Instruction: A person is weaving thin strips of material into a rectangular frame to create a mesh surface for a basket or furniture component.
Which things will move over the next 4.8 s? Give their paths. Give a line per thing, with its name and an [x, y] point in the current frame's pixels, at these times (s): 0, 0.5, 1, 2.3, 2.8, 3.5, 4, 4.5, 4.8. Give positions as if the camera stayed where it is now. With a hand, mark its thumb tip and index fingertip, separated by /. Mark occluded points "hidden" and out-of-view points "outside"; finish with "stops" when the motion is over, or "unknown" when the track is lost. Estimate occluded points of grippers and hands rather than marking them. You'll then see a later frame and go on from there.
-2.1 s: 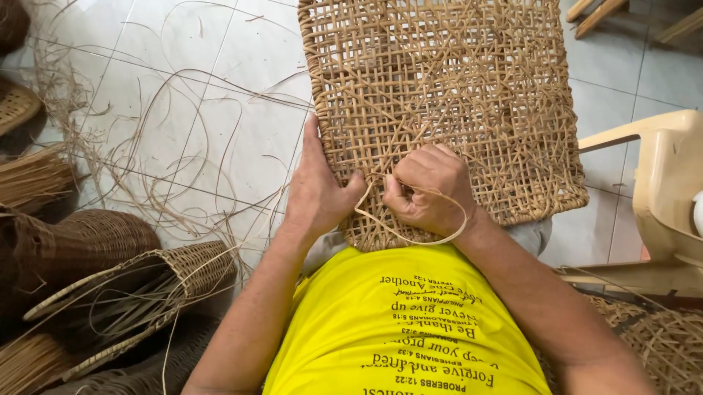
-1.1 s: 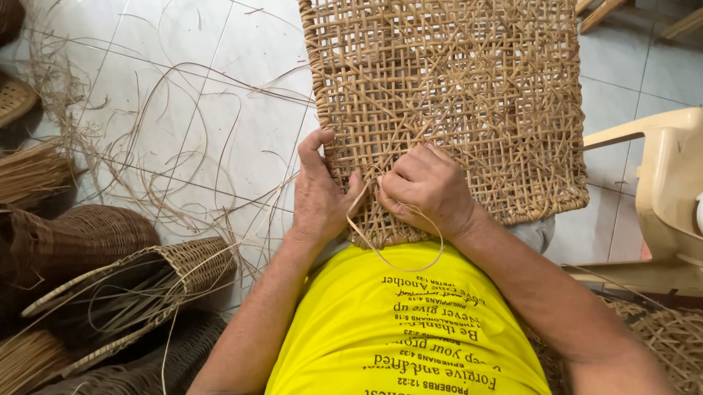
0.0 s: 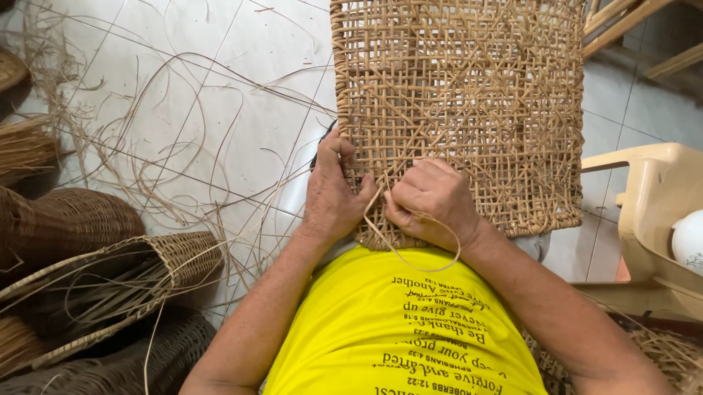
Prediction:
square woven rattan mesh frame: [457, 108] [455, 109] [462, 107] [469, 116] [471, 112] [466, 116] stops
long thin rattan strip: [428, 270] [451, 192] [430, 177] [276, 146] [318, 170] [217, 89] [308, 133] [287, 189] [289, 190]
left hand: [368, 179]/[352, 152] [365, 179]/[354, 154] [370, 180]/[358, 156] [197, 126]/[197, 132] [247, 97]/[257, 102] outside [312, 160]/[302, 124] [369, 157]/[363, 155] [374, 153]/[366, 153]
right hand: [392, 190]/[404, 204] [400, 167]/[414, 183] [403, 168]/[416, 178] [391, 172]/[400, 172] [385, 173]/[388, 174] [394, 183]/[389, 180] [404, 179]/[395, 172] [391, 172]/[392, 175] [389, 170]/[395, 175]

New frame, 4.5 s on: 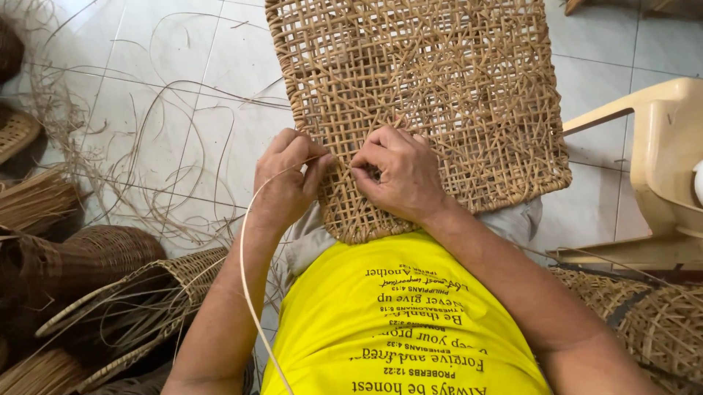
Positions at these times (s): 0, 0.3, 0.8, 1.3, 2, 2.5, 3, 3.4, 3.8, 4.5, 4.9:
square woven rattan mesh frame: [418, 97] [418, 95] [416, 96] [415, 96] [418, 97] [416, 98] [408, 98] [399, 103] stops
long thin rattan strip: [254, 200] [255, 200] [252, 195] [242, 189] [225, 190] [220, 189] [62, 252] [168, 97] [355, 162] [352, 202] [369, 200]
left hand: [330, 155]/[324, 154] [333, 151]/[326, 152] [331, 155]/[326, 156] [319, 149]/[317, 150] [315, 145]/[310, 147] [312, 146]/[309, 150] [114, 210]/[116, 228] [151, 67]/[67, 34] [319, 115]/[293, 87] [289, 122]/[290, 99] [325, 192]/[327, 157]
right hand: [357, 166]/[358, 169] [354, 165]/[361, 168] [340, 162]/[362, 161] [350, 164]/[360, 161] [401, 145]/[391, 144] [401, 142]/[392, 145] [319, 174]/[285, 139] [338, 171]/[327, 175] [324, 154]/[314, 134] [331, 142]/[317, 133] [364, 128]/[346, 130]

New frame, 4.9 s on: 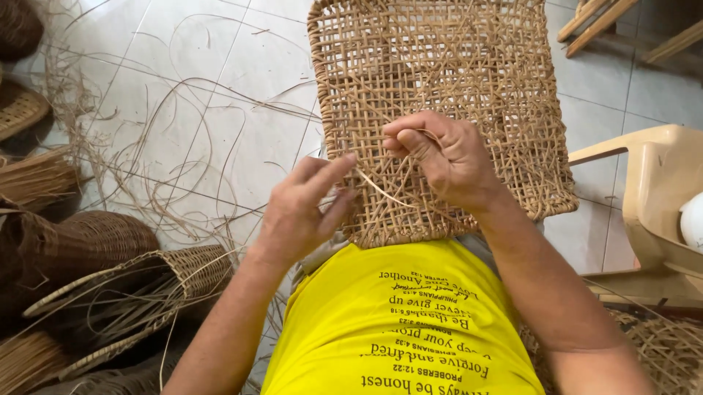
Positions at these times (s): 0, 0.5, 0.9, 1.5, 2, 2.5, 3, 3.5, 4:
long thin rattan strip: [398, 201] [413, 173] [393, 178] [387, 249] [390, 252] [388, 249] [356, 213] [314, 119] [313, 104]
left hand: [350, 193]/[358, 159] [385, 217]/[389, 211] [392, 215]/[392, 206] [379, 238]/[376, 229] [332, 182]/[344, 165] [349, 168]/[351, 159] [346, 155]/[344, 155] [284, 94]/[285, 90] [318, 123]/[300, 99]
right hand: [401, 134]/[383, 135] [375, 143]/[365, 158] [358, 135]/[357, 153] [362, 210]/[353, 197] [361, 211]/[355, 202] [356, 211]/[351, 203] [354, 184]/[346, 161] [351, 173]/[360, 175] [354, 172]/[363, 172]

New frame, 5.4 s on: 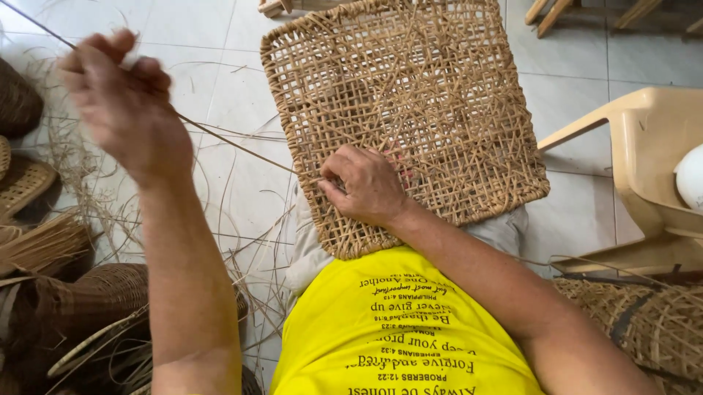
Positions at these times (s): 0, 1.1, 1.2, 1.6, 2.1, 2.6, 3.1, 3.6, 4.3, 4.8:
long thin rattan strip: [198, 125] [295, 175] [226, 244] [237, 243] [250, 236] [271, 231] [276, 227] [236, 225] [274, 226] [243, 226]
left hand: [86, 54]/[102, 48] [300, 174]/[297, 174] [297, 172]/[294, 170] [297, 168]/[295, 170] [295, 163]/[291, 166] [302, 162]/[294, 167] [300, 160]/[293, 165] [296, 158]/[291, 163] [306, 158]/[299, 157] [295, 154]/[292, 156]
right hand: [322, 181]/[329, 178] [354, 155]/[340, 153] [354, 154]/[341, 151] [338, 181]/[336, 183] [327, 176]/[331, 180] [327, 177]/[335, 180] [325, 176]/[333, 179] [340, 163]/[336, 165] [323, 180]/[326, 175] [348, 156]/[333, 153]

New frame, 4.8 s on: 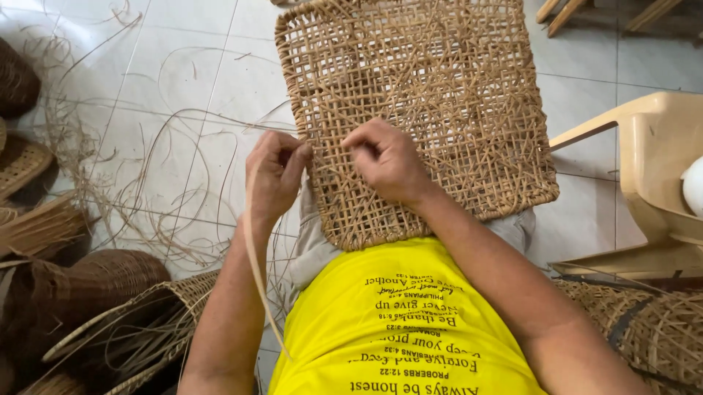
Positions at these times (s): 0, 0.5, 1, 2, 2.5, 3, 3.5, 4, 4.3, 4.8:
square woven rattan mesh frame: [415, 113] [410, 115] [400, 117] [387, 121] [389, 121] [389, 119] [389, 119] [382, 122] [374, 121] [375, 120]
long thin rattan strip: [248, 217] [234, 122] [177, 177] [322, 178] [348, 177] [367, 170] [385, 165] [348, 207] [351, 184] [349, 183]
left hand: [304, 146]/[301, 147] [220, 111]/[217, 118] [214, 115]/[198, 118] [278, 129]/[257, 108] [284, 140]/[271, 119] [292, 179]/[273, 146] [330, 205]/[344, 183] [350, 234]/[360, 203] [355, 235]/[361, 201] [351, 239]/[358, 205]
right hand: [358, 150]/[344, 146] [367, 139]/[360, 132] [304, 144]/[277, 113] [292, 165]/[277, 161] [301, 168]/[290, 159] [334, 141]/[325, 133] [342, 138]/[331, 134] [311, 180]/[307, 175] [314, 160]/[309, 157] [308, 157]/[304, 154]

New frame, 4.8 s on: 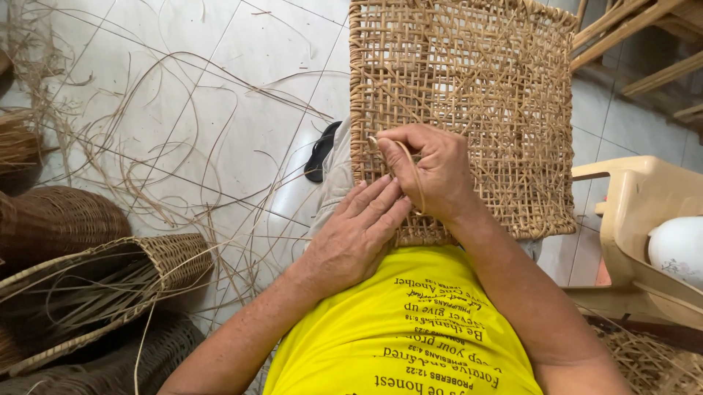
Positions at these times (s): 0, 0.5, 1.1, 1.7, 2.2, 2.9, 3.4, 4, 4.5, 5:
square woven rattan mesh frame: [461, 118] [465, 118] [474, 118] [477, 121] [483, 122] [477, 121] [481, 124] [479, 124] [479, 121] [491, 126]
long thin rattan strip: [416, 176] [380, 217] [370, 208] [378, 211] [387, 199] [391, 184] [391, 134] [302, 32] outside [312, 106]
left hand: [395, 232]/[413, 199] [337, 179]/[346, 155] [360, 152]/[366, 144] [367, 137]/[354, 133] [356, 111]/[352, 112] [366, 124]/[369, 108] [356, 99]/[358, 97] outside outside [299, 81]/[290, 55]
right hand: [380, 139]/[375, 134] [370, 185]/[362, 179] [365, 188]/[360, 187] [367, 177]/[363, 172] [393, 176]/[378, 142] [365, 160]/[365, 143] [365, 149]/[374, 146] [370, 147]/[372, 138] [367, 148]/[368, 150] [412, 137]/[408, 126]

